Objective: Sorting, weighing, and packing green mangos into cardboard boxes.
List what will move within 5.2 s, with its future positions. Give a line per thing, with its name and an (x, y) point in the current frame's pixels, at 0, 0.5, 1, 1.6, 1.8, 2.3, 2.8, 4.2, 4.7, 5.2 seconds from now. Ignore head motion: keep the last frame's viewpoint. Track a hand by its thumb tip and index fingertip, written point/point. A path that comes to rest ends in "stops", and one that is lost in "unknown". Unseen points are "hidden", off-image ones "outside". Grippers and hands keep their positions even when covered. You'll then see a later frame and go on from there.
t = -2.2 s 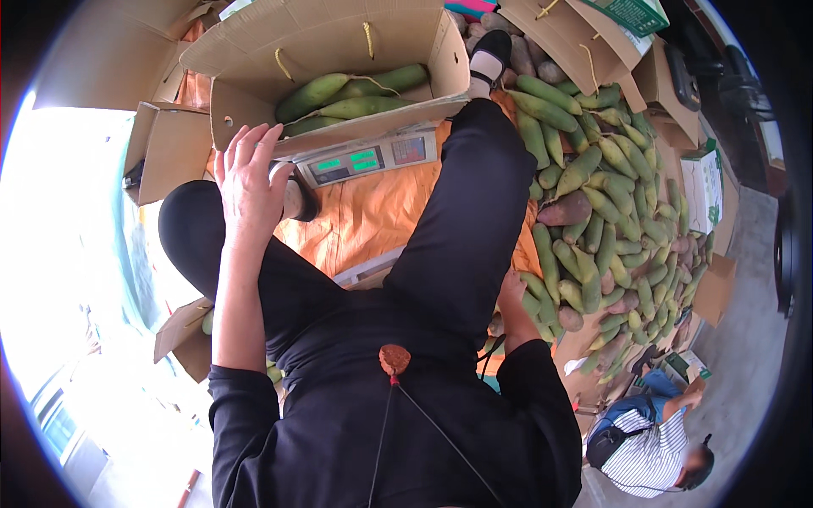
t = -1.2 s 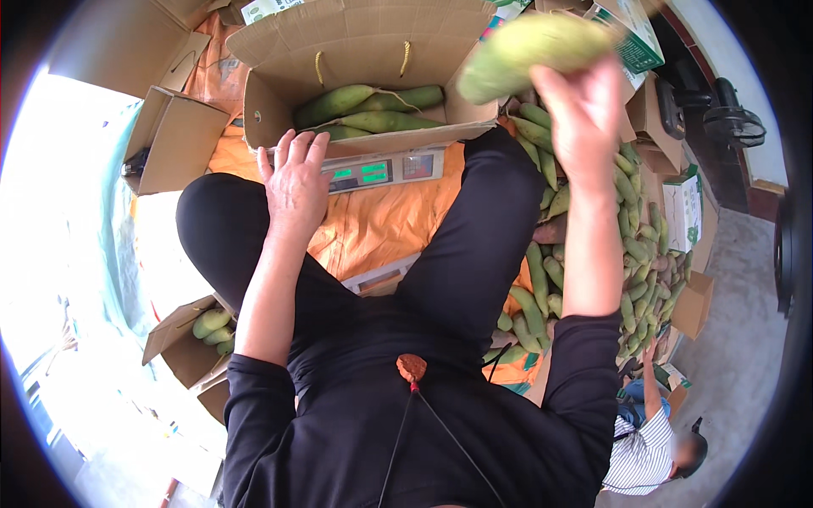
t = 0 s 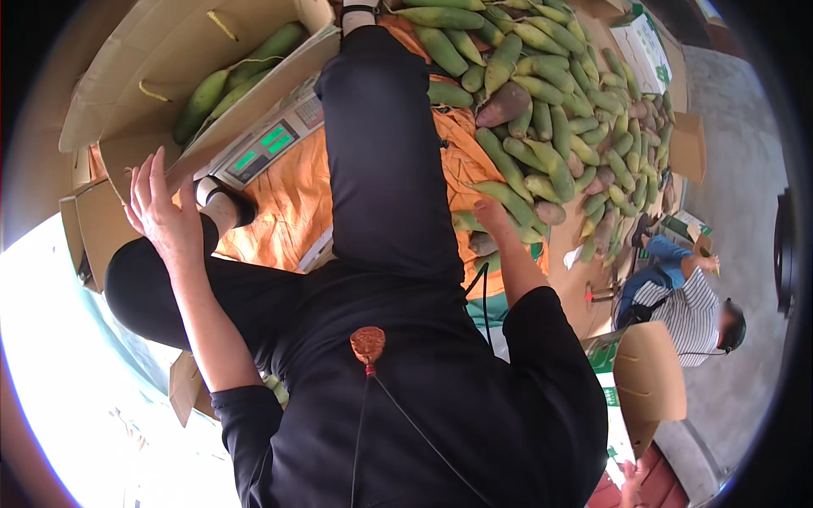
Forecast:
green radish with long root: hidden hidden hidden (488, 24) outside (233, 56) (241, 74) stops
curved green radish: (507, 199) (507, 199) (507, 199) (507, 199) (507, 199) (507, 199) hidden (512, 204) (502, 177) outside
right hand: (472, 209)/(476, 203) (451, 230)/(445, 222) (467, 218)/(461, 210) (510, 32)/(538, 6) outside (227, 51)/(230, 24) (471, 162)/(472, 154) (470, 188)/(471, 186) (524, 152)/(527, 145) outside

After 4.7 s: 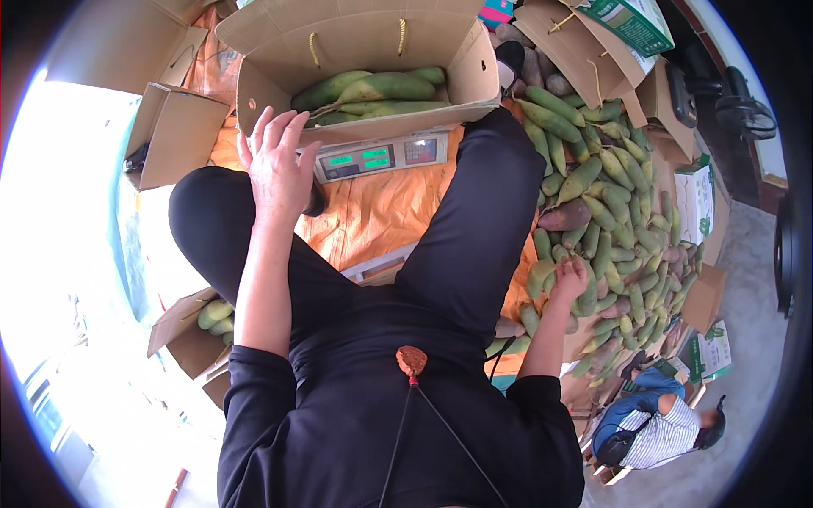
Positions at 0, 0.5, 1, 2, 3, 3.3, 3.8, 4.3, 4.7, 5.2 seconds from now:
cardboard box with yellow rope handles: (365, 70) (365, 70) (365, 70) (365, 70) (365, 70) (360, 63) (353, 55) (344, 45) (248, 70) (124, 238)
green radish with long root: (385, 88) (385, 88) (385, 88) (385, 88) (385, 88) (385, 88) (396, 82) (298, 133) (232, 180) (177, 231)
curved green radish: (542, 276) (600, 138) (286, 33) (306, 97) (306, 97) (306, 97) (270, 87) (196, 173) (164, 225) (144, 270)
left hand: (312, 144)/(303, 113) (314, 145)/(304, 116) (307, 146)/(294, 113) (311, 141)/(301, 112) (315, 157)/(310, 115) (347, 142)/(351, 112) (354, 120)/(354, 120) (317, 100)/(318, 98) (232, 127)/(231, 120) (174, 285)/(171, 286)
right hand: (568, 262)/(573, 256) (688, 167)/(692, 157) outside (512, 228)/(505, 223) (524, 207)/(518, 203) (583, 103)/(579, 93) (518, 39)/(523, 31) (465, 58)/(477, 40) (389, 35)/(391, 20) (398, 49)/(397, 45)

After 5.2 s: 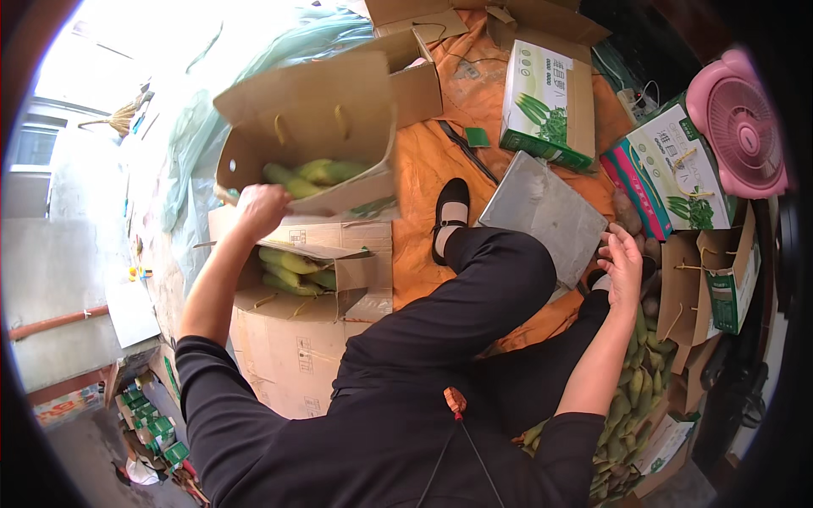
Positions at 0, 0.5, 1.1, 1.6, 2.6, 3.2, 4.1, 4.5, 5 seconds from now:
cardboard box with yellow rope handles: (311, 142) (288, 212) (323, 204) (360, 228) stops
cardboard box with yellow rope handles: hidden outside outside (658, 404) (715, 320) (603, 241) (592, 236) (592, 230) (607, 239)
left hand: (290, 210)/(284, 207) (268, 246)/(267, 239) (301, 242)/(286, 242) (393, 191)/(400, 179) (577, 236)/(622, 211) (525, 245)/(531, 237) (532, 249)/(537, 244) (526, 250)/(531, 245) (532, 248)/(538, 250)
right hand: (614, 234)/(611, 225) (569, 239)/(571, 228) (598, 263)/(604, 252) (636, 394)/(652, 395) (632, 280)/(635, 280) (652, 295)/(656, 286) (518, 388)/(522, 379) (521, 394)/(531, 389) (629, 382)/(655, 373)

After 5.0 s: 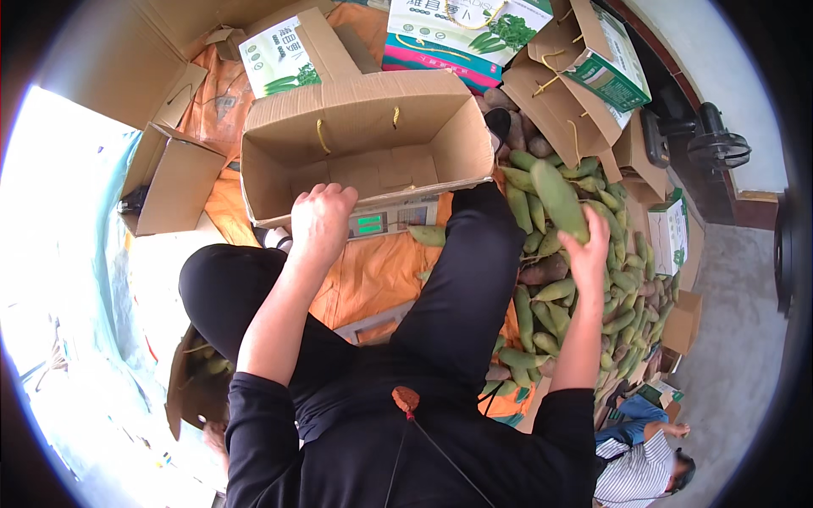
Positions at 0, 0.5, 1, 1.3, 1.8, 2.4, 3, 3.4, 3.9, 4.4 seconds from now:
dark green radish: (559, 199) (366, 169) (355, 164) stops
yellow-green radish: (428, 235) (428, 235) (428, 235) (428, 235) (426, 239) (455, 199) (513, 117) (339, 160) (383, 179) (383, 179)
right hand: (562, 236)/(583, 208) (392, 163)/(380, 155) (484, 96)/(479, 88) (500, 212)/(506, 204) (483, 220)/(489, 207) (506, 269)/(513, 251) (515, 162)/(533, 112) (374, 171)/(357, 141) (499, 143)/(500, 123) (602, 254)/(612, 244)

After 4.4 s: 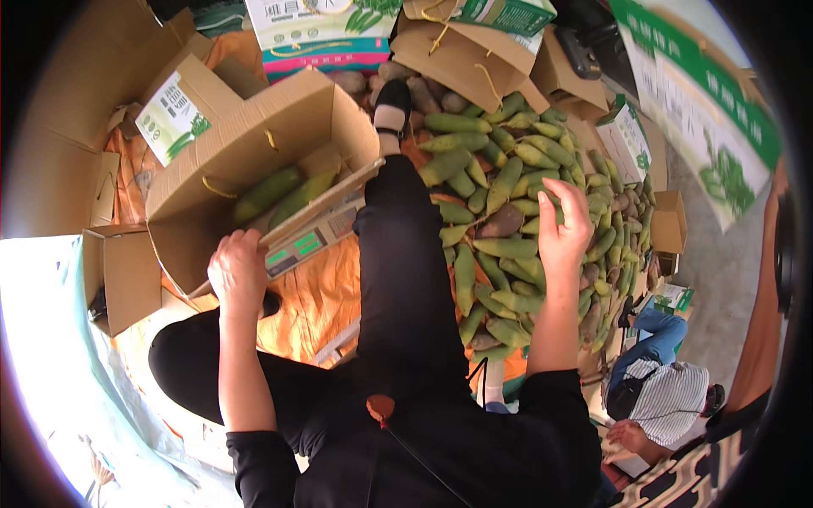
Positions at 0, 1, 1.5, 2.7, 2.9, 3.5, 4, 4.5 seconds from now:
green radish: (508, 248) (513, 247) (513, 267) (279, 140) (301, 160) stops
right hand: (544, 196)/(551, 182) (493, 255)/(493, 240) (495, 259)/(494, 250) (285, 161)/(276, 126) (312, 127)/(314, 92) (484, 265)/(481, 255) (439, 224)/(438, 224) (436, 229)/(437, 224)

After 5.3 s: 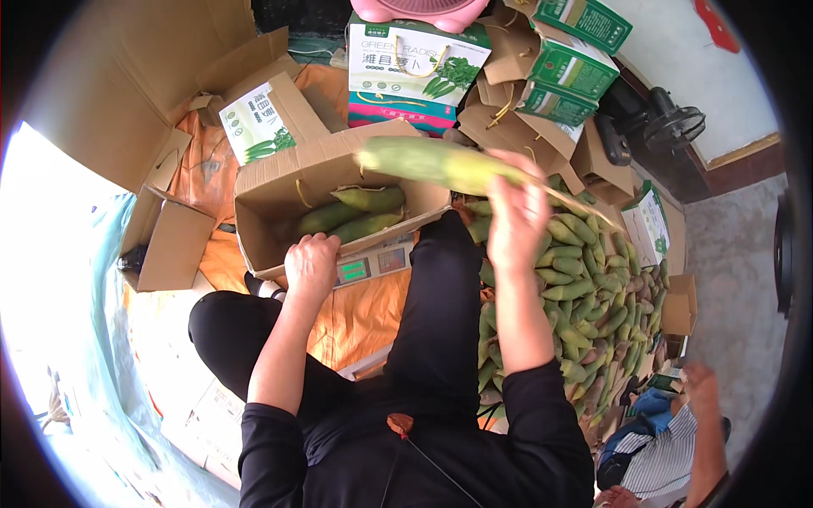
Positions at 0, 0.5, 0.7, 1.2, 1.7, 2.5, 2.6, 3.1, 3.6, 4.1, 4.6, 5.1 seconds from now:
green radish with long root: (438, 165) (338, 236) (338, 236) (338, 236) (338, 236) (338, 236) (338, 236) hidden hidden hidden hidden hidden
long curved green radish: hidden hidden hidden (524, 311) (524, 313) (547, 283) (554, 257) (385, 158) (324, 214) stops
large green radish: hidden hidden hidden hidden hidden hidden hidden hidden (499, 318) (499, 321) (514, 316) (522, 191)
left hand: (332, 254)/(330, 255) (329, 255)/(323, 254) (331, 253)/(324, 247) (327, 256)/(322, 248) (327, 260)/(322, 254) (303, 263)/(308, 261) (307, 264)/(308, 254) (311, 262)/(311, 247) (307, 264)/(306, 245) (310, 262)/(308, 240) (308, 266)/(307, 245) (310, 266)/(309, 248)
right hand: (492, 179)/(505, 154) (503, 234)/(506, 225) (514, 285)/(517, 280) (500, 326)/(504, 319) (499, 341)/(497, 339) (596, 286)/(591, 282) (608, 271)/(599, 263) (492, 158)/(467, 144) (513, 279)/(520, 270) (503, 347)/(513, 323) (519, 320)/(533, 298) (583, 207)/(610, 162)

